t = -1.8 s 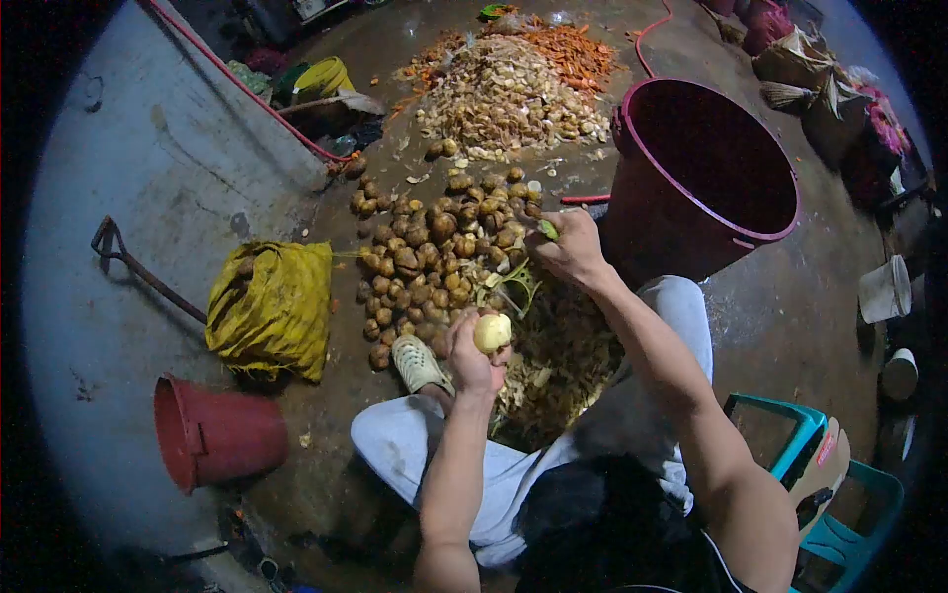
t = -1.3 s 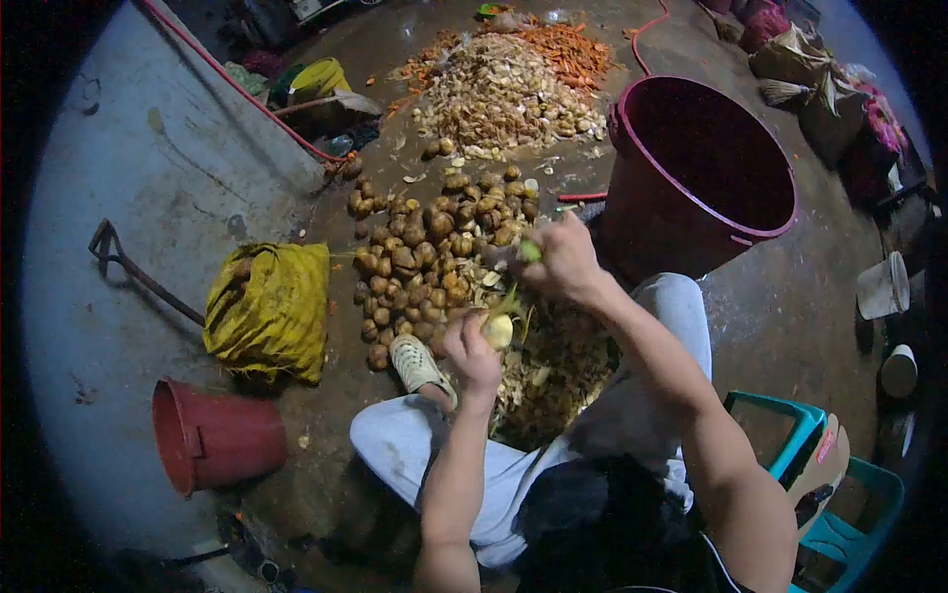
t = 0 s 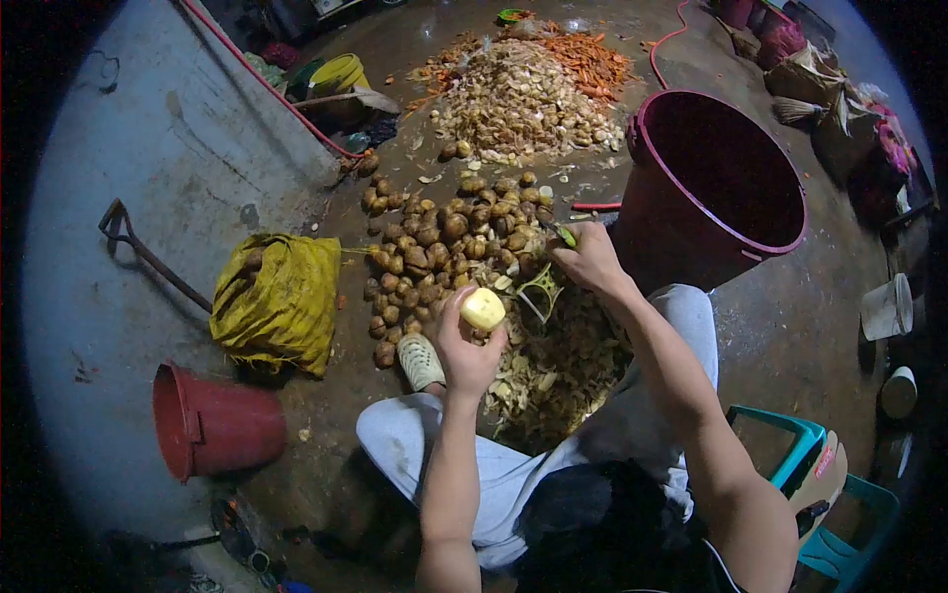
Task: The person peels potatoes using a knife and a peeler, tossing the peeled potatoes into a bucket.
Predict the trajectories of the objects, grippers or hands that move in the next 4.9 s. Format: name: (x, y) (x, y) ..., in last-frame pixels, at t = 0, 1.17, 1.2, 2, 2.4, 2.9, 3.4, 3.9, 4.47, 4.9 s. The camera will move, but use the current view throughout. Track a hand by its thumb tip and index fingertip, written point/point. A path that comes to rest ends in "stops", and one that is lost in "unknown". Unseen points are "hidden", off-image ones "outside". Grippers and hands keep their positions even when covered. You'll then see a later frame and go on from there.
small pale potato: (481, 310) (510, 304) (514, 302) hidden hidden hidden hidden hidden hidden hidden
yellow-fleshed potato: hidden hidden hidden hidden hidden hidden (530, 244) (504, 295) (481, 298) (471, 296)
green-handled knife: (561, 233) (621, 226) (631, 225) (787, 203) (755, 193) (722, 195) (591, 243) (523, 307) (511, 305) (517, 298)
yellow-green Y-shaped peeler: (539, 292) (592, 282) (600, 277) (786, 241) (760, 238) (721, 240) (586, 297) (536, 341) (514, 343) (523, 352)
left hand: (499, 322)/(473, 288) (531, 311)/(511, 282) (532, 310)/(514, 282) (665, 183)/(666, 165) (550, 299)/(550, 277) (562, 290)/(554, 272) (541, 261)/(525, 234) (524, 322)/(492, 278) (493, 326)/(472, 282) (486, 320)/(455, 278)
right hand: (553, 252)/(564, 245) (615, 243)/(615, 233) (622, 239)/(621, 229) (745, 212)/(760, 201) (735, 196)/(732, 216) (690, 195)/(698, 218) (600, 260)/(610, 252) (545, 317)/(557, 299) (531, 311)/(547, 295) (527, 318)/(542, 301)

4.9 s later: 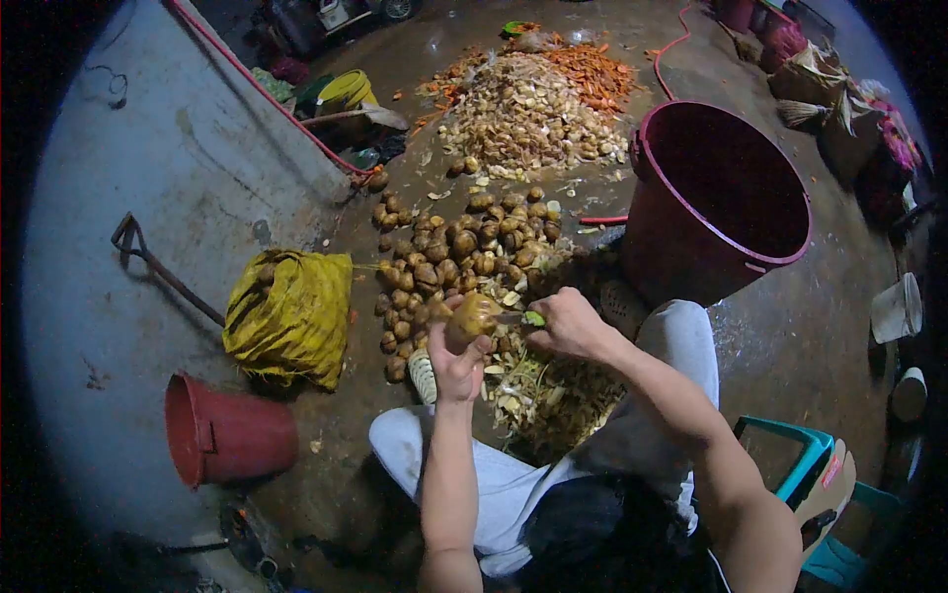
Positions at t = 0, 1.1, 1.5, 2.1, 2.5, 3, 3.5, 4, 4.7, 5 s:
yellow-fleshed potato: (474, 317) (472, 320) (491, 321) (500, 327) (490, 317) (500, 329) (490, 316) (497, 335) (497, 325) (503, 337)
green-handled knife: (520, 317) (534, 294) (512, 300) (516, 306) (513, 330) (517, 304) (506, 329) (510, 307) (513, 302) (511, 313)
left hand: (488, 340)/(459, 299) (448, 324)/(461, 294) (463, 320)/(475, 297) (498, 357)/(486, 302) (495, 342)/(470, 301) (499, 357)/(484, 305) (501, 346)/(475, 303) (498, 363)/(484, 307) (496, 351)/(477, 301) (501, 367)/(488, 308)
right hand: (530, 336)/(545, 320) (535, 297)/(550, 296) (507, 346)/(535, 315) (507, 358)/(537, 329) (502, 346)/(536, 330) (506, 366)/(538, 325) (501, 346)/(539, 325) (508, 370)/(530, 325) (506, 355)/(532, 319) (510, 378)/(526, 329)

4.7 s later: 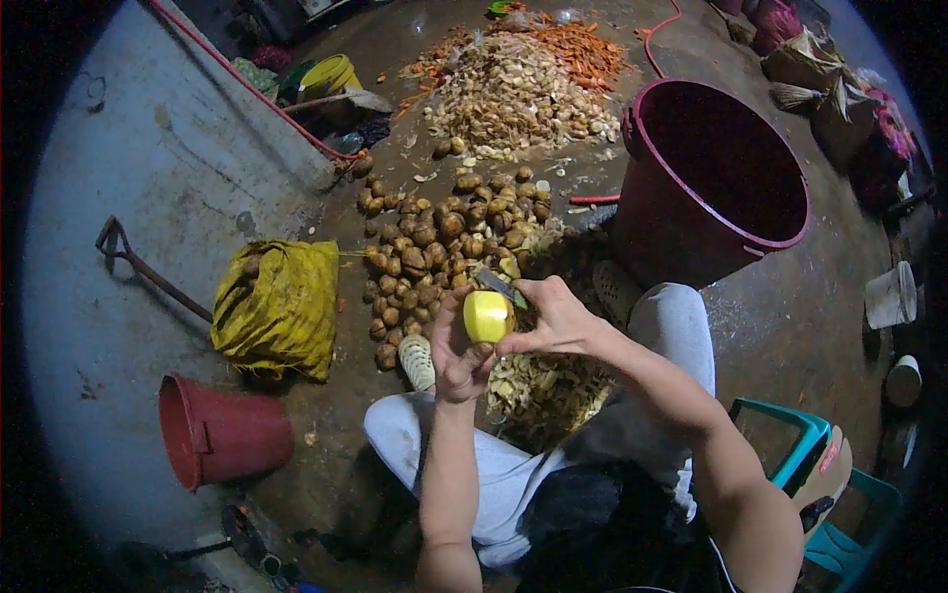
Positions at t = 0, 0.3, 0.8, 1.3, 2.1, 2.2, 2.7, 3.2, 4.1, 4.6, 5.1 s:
yellow-fleshed potato: (487, 316) (494, 329) (479, 311) (496, 329) (489, 331) (491, 333) (484, 316) (489, 330) (489, 337) (480, 322) (491, 323)
green-handled knife: (504, 289) (502, 301) (503, 311) (503, 302) (501, 300) (501, 303) (504, 308) (502, 309) (500, 305) (497, 331) (511, 304)
left hand: (487, 343)/(465, 289) (493, 360)/(478, 298) (480, 340)/(456, 293) (495, 362)/(479, 300) (485, 366)/(476, 300) (484, 366)/(475, 302) (480, 346)/(467, 293) (491, 365)/(478, 301) (484, 369)/(475, 301) (490, 354)/(468, 302) (471, 337)/(472, 311)
right hand: (497, 347)/(524, 307) (503, 371)/(519, 317) (492, 350)/(525, 314) (503, 371)/(514, 318) (499, 372)/(518, 316) (500, 371)/(517, 317) (496, 346)/(512, 304) (498, 368)/(519, 317) (501, 372)/(526, 322) (494, 351)/(534, 331) (503, 339)/(522, 314)

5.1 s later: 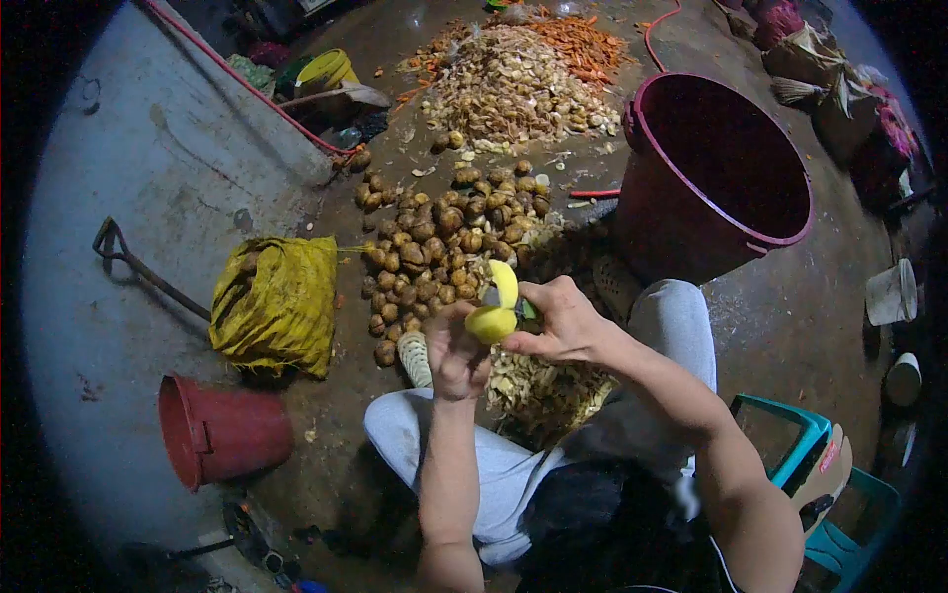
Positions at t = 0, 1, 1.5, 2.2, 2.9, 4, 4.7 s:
yellow-fleshed potato: (490, 323) (473, 306) (492, 319) (500, 329) (489, 332) (482, 324) (461, 310)
green-handled knife: (511, 304) (507, 273) (501, 290) (504, 297) (500, 314) (507, 309) (493, 298)
left hand: (470, 337)/(470, 310) (438, 309)/(455, 276) (466, 314)/(486, 288) (472, 326)/(495, 298) (462, 336)/(475, 298) (491, 346)/(460, 318) (468, 327)/(441, 311)
right hand: (502, 340)/(523, 313) (509, 292)/(536, 306) (500, 358)/(534, 302) (507, 366)/(544, 308) (497, 368)/(537, 317) (491, 343)/(526, 319) (494, 315)/(523, 331)

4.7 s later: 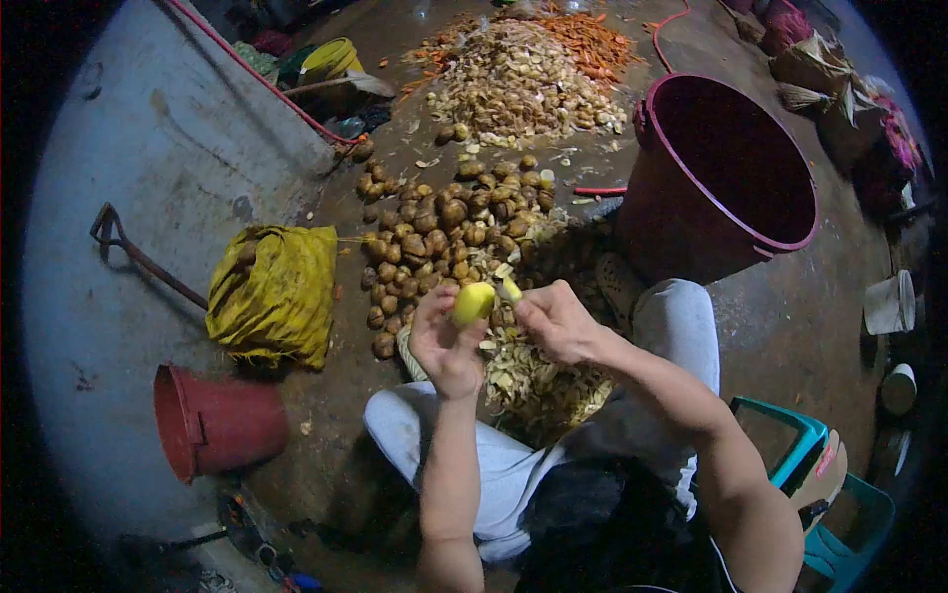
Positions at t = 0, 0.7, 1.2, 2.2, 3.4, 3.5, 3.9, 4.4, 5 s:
yellow-fleshed potato: (472, 304) (545, 272) hidden hidden hidden hidden hidden hidden hidden
large brown potato: hidden hidden hidden hidden (467, 286) (462, 264) (488, 260) (489, 289) (481, 297)
green-handled knife: (505, 292) (659, 218) (758, 210) hidden hidden (552, 280) (515, 278) (503, 296) (527, 271)
left hand: (479, 321)/(452, 305) (531, 263)/(539, 261) (720, 194)/(721, 187) (475, 358)/(475, 361) (464, 294)/(459, 281) (457, 271)/(445, 256) (481, 281)/(463, 250) (504, 310)/(470, 271) (478, 311)/(465, 266)
right hand: (507, 310)/(534, 327) (675, 201)/(648, 252) (773, 210)/(741, 236) (533, 299)/(537, 294) (561, 313)/(562, 314) (560, 291)/(557, 286) (545, 287)/(530, 265) (537, 298)/(525, 277) (543, 284)/(548, 271)

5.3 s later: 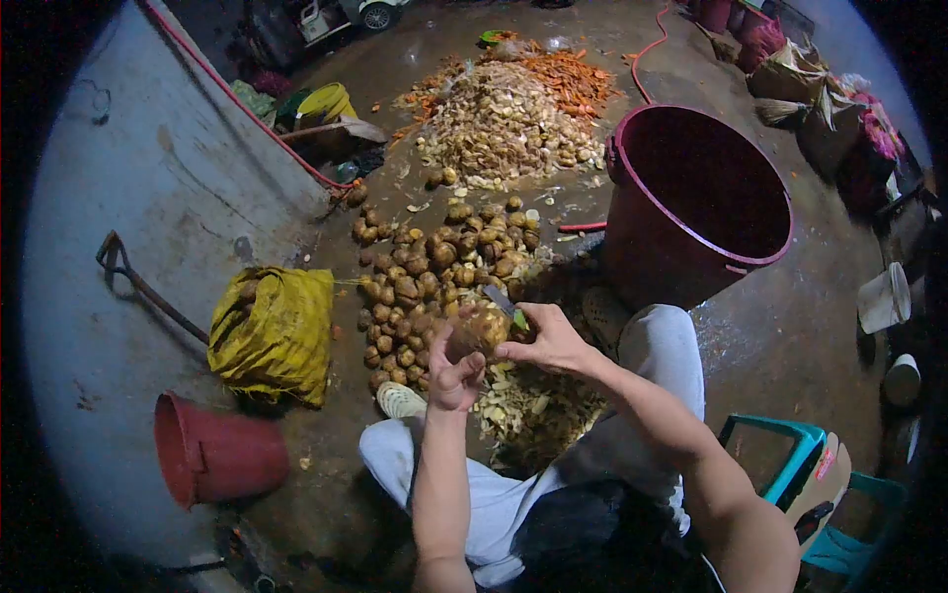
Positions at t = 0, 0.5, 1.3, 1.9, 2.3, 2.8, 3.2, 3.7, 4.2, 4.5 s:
large brown potato: (481, 329) (479, 333) (483, 335) (488, 341) (489, 340) (493, 349) (481, 333) (487, 337) (485, 336) (489, 344)
green-handled knife: (507, 307) (499, 332) (502, 311) (502, 330) (505, 312) (504, 327) (505, 320) (504, 325) (505, 310) (503, 317)
left hand: (483, 357)/(470, 311) (490, 360)/(466, 307) (483, 356)/(471, 305) (495, 367)/(477, 313) (488, 368)/(472, 312) (483, 376)/(480, 315) (481, 360)/(465, 309) (471, 375)/(473, 314) (488, 361)/(471, 308) (489, 370)/(476, 314)
right hand: (496, 352)/(510, 325) (491, 356)/(506, 342) (495, 364)/(510, 325) (496, 372)/(529, 344) (497, 367)/(514, 327) (499, 381)/(526, 340) (493, 360)/(513, 335) (492, 371)/(526, 341) (494, 361)/(520, 326) (498, 378)/(523, 336)

